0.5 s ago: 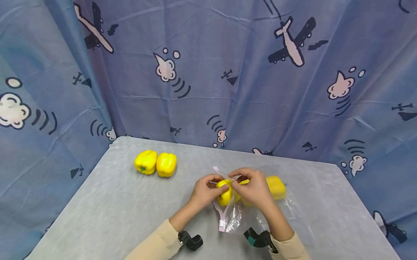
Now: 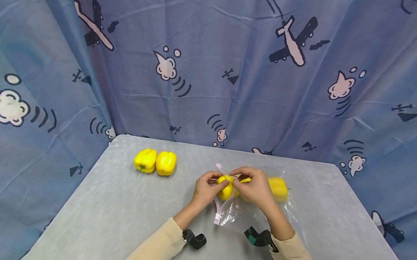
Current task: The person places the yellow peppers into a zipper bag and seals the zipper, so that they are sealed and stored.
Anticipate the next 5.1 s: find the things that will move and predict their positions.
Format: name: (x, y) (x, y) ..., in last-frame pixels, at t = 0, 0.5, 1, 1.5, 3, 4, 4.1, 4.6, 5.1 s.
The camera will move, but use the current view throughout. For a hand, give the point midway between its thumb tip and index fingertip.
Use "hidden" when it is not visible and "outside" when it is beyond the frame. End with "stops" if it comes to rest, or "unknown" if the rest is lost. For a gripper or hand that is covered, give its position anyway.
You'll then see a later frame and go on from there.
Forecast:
left hand: (233, 178) (229, 180) (230, 180) (233, 180) (213, 172) (180, 162) (176, 161) (162, 160) (151, 158)

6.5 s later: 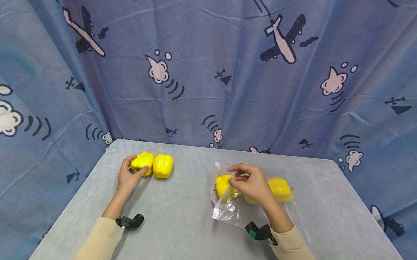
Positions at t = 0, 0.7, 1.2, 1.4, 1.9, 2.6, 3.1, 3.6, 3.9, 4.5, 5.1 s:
yellow bell pepper: (143, 165) (142, 165) (141, 162) (141, 162) (162, 169) (200, 190) (210, 191) (214, 196) (214, 196) (215, 189) (216, 186)
left hand: (149, 161) (149, 161) (146, 160) (146, 161) (166, 168) (200, 185) (210, 184) (215, 187) (216, 188) (216, 186) (218, 182)

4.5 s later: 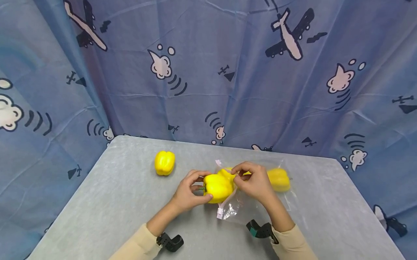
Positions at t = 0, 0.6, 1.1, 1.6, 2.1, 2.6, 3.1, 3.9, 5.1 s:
yellow bell pepper: (218, 188) (220, 185) (224, 188) (227, 189) (228, 189) (232, 191) (238, 196) (244, 201) (249, 203)
left hand: (218, 184) (221, 180) (222, 183) (224, 184) (228, 184) (229, 186) (233, 189) (238, 192) (226, 190)

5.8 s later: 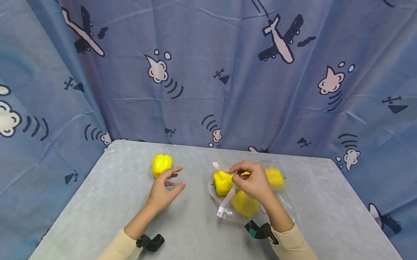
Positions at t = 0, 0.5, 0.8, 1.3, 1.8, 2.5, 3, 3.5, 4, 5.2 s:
yellow bell pepper: (162, 165) (162, 165) (162, 165) (163, 165) (163, 165) (162, 165) (174, 175) (196, 189) (207, 189) (219, 191)
left hand: (191, 175) (171, 164) (166, 162) (167, 162) (168, 164) (168, 164) (178, 171) (199, 184) (210, 185) (223, 183)

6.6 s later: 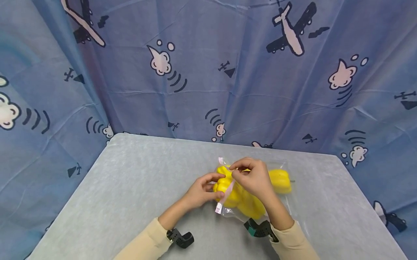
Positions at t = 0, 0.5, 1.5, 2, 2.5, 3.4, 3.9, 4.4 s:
yellow bell pepper: (228, 193) (230, 195) (238, 198) (238, 198) (237, 198) (230, 196) stops
left hand: (231, 184) (230, 188) (234, 189) (235, 189) (231, 194) (223, 208) (221, 217) (219, 217)
right hand: (239, 170) (239, 171) (239, 172) (240, 173) (240, 177) (231, 181) (228, 188) (230, 198)

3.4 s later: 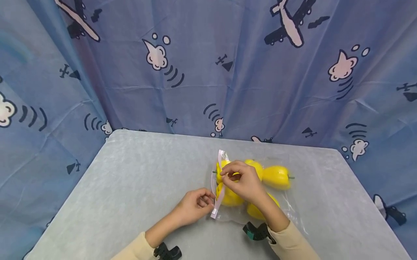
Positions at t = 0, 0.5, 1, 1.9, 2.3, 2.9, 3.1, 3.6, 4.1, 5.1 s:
left hand: (221, 203) (219, 212) (218, 212) (218, 213) (217, 213) (217, 211) (219, 210) (221, 214) (221, 213) (222, 209)
right hand: (229, 177) (226, 183) (228, 194) (226, 195) (225, 191) (228, 204) (229, 209) (225, 218) (226, 217) (229, 215)

